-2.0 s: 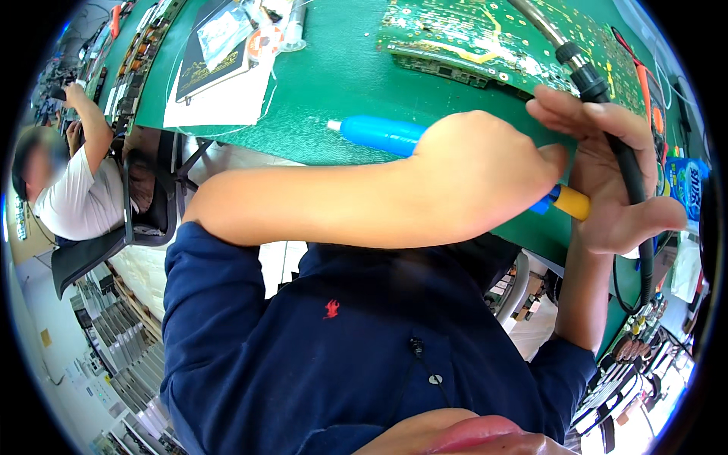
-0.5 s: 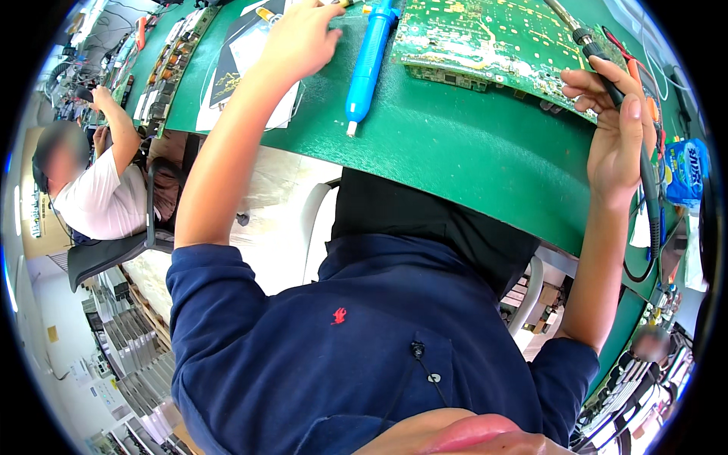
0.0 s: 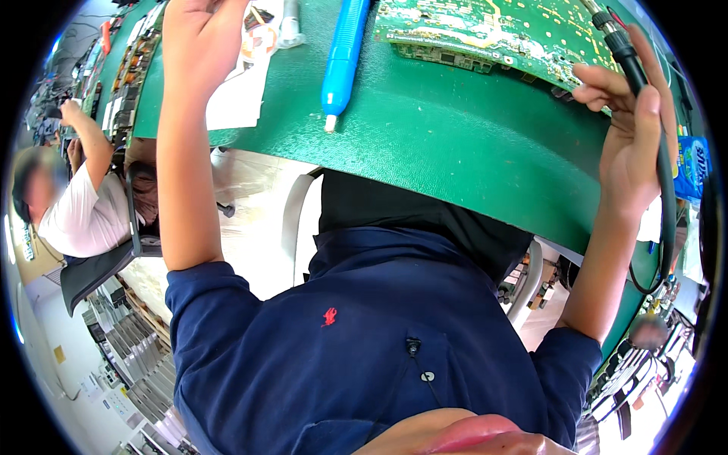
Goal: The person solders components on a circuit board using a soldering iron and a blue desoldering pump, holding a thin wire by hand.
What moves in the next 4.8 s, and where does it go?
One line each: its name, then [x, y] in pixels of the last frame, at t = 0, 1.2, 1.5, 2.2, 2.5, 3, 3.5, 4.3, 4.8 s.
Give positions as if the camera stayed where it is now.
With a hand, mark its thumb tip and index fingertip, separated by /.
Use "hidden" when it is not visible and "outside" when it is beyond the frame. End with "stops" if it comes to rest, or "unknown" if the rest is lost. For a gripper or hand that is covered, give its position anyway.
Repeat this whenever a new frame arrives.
soldering iron: [618, 43] [584, 100] [572, 94] [549, 102] stops
thin solder wire: hidden [402, 37] [404, 41] [421, 54] stops
left hand: outside [365, 40]/[380, 25] [359, 50]/[373, 33] [355, 75]/[363, 61] [359, 75]/[367, 61] [362, 73]/[370, 60] [365, 71]/[373, 61] [368, 68]/[374, 59] [372, 65]/[378, 57]
right hand: [650, 86]/[607, 34] [627, 120]/[612, 85] [613, 108]/[601, 76] [590, 125]/[580, 82] [586, 129]/[573, 88] [599, 130]/[575, 100] stops

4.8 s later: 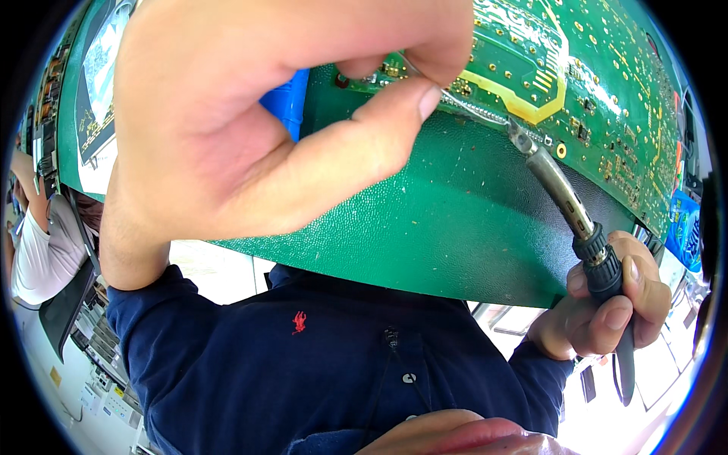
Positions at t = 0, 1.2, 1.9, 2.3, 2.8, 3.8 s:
blue desoldering pump: [288, 96] [288, 96] [288, 96] [288, 96] [288, 96] [299, 34]
soldering iron: [593, 248] [591, 249] [596, 239] [593, 228] [592, 227] [584, 227]
thin solder wire: [452, 98] [447, 44] hidden hidden hidden hidden
left hand: [353, 112]/[367, 97] [336, 97]/[345, 87] unknown
right hand: [623, 326]/[629, 265] [620, 327]/[628, 268] [627, 298]/[634, 251] [623, 275]/[624, 247] [624, 274]/[623, 245] [608, 260]/[614, 252]

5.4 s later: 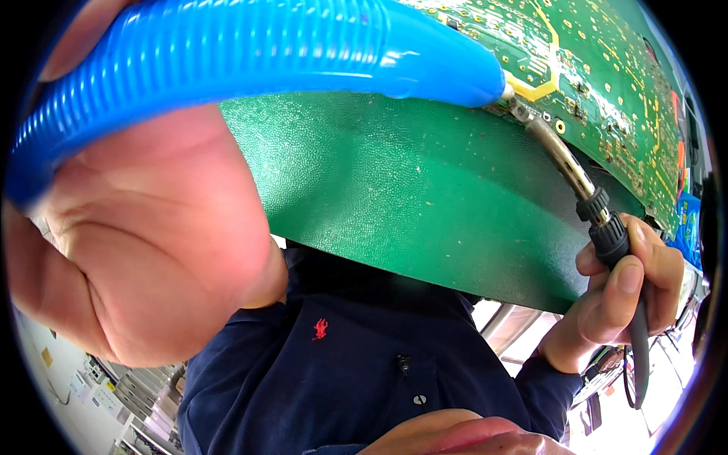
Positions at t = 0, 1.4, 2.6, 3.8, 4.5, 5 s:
blue desoldering pump: [216, 51] outside [98, 136] [445, 175] [482, 98] outside
soldering iron: [597, 212] [596, 200] [661, 214] [694, 232] [696, 251] hidden
right hand: [636, 266]/[634, 230] [631, 236]/[621, 211] [690, 277]/[687, 209] unknown

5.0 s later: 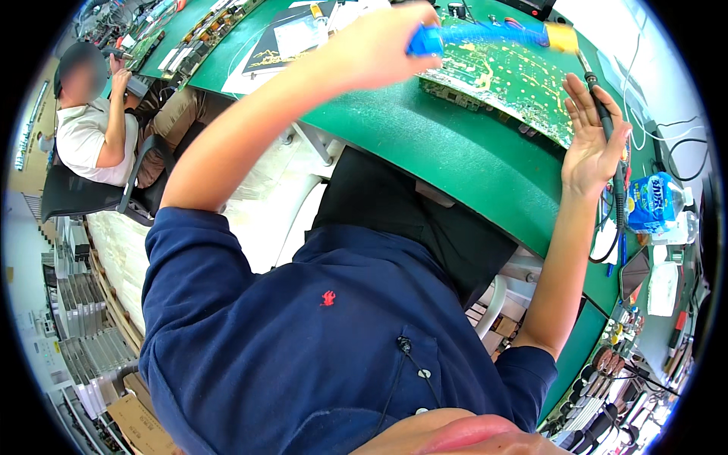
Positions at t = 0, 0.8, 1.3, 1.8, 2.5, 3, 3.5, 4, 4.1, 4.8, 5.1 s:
blue desoldering pump: [430, 41] [393, 59] [398, 62] stops
soldering iron: [597, 97] [577, 88] [572, 85] [551, 98] [528, 119] [519, 127] stops
thin solder wire: hidden hidden hidden hidden [440, 62] [442, 86] stops
left hand: [426, 49]/[428, 22] [410, 35]/[390, 39] [356, 35]/[353, 30] [386, 26]/[396, 28] [421, 59]/[429, 50] [414, 88]/[426, 80] [414, 93]/[425, 85] stops
right hand: [630, 124]/[594, 85] [603, 111]/[574, 85] [591, 103]/[571, 83] [613, 135]/[563, 88] [538, 109]/[552, 120] [543, 125]/[536, 118] [538, 131]/[532, 123] stops

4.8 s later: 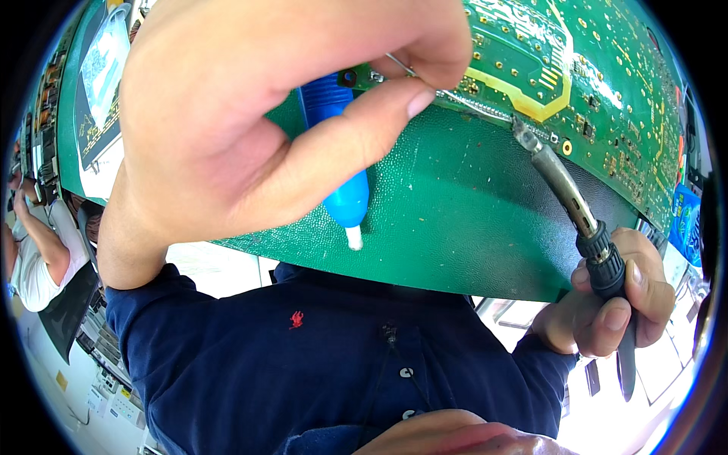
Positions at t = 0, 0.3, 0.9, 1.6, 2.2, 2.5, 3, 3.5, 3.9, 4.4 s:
right hand: [621, 325]/[631, 267] [622, 328]/[630, 272] [621, 327]/[629, 269] [621, 324]/[629, 268] [618, 327]/[628, 272] [619, 321]/[628, 267] [610, 316]/[643, 255] [605, 319]/[639, 262] [611, 320]/[641, 263] [611, 321]/[640, 263]

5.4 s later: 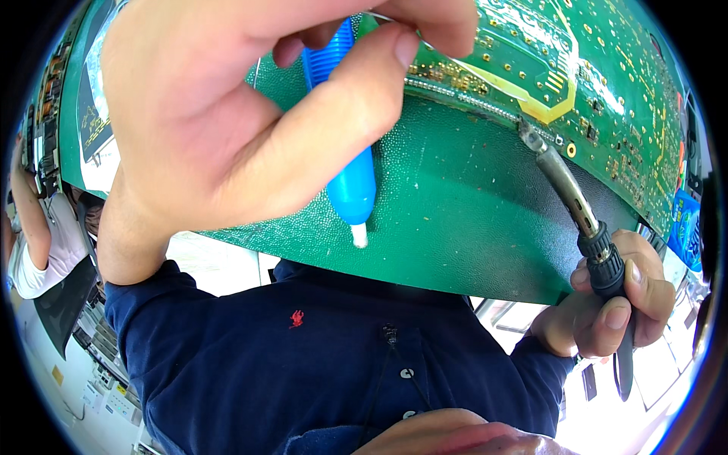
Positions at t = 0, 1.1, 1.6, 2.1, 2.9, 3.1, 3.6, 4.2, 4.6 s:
blue desoldering pump: [325, 57] [325, 57] [325, 57] outside hidden hidden hidden hidden hidden
soldering iron: [596, 246] [593, 224] [589, 226] [588, 230] stops
right hand: [613, 320]/[640, 261] [610, 253]/[619, 245] [605, 250]/[610, 247] [606, 249]/[610, 246] [612, 250]/[614, 240] [607, 251]/[610, 239] [606, 255]/[611, 245] [608, 251]/[611, 244] [611, 254]/[613, 245]

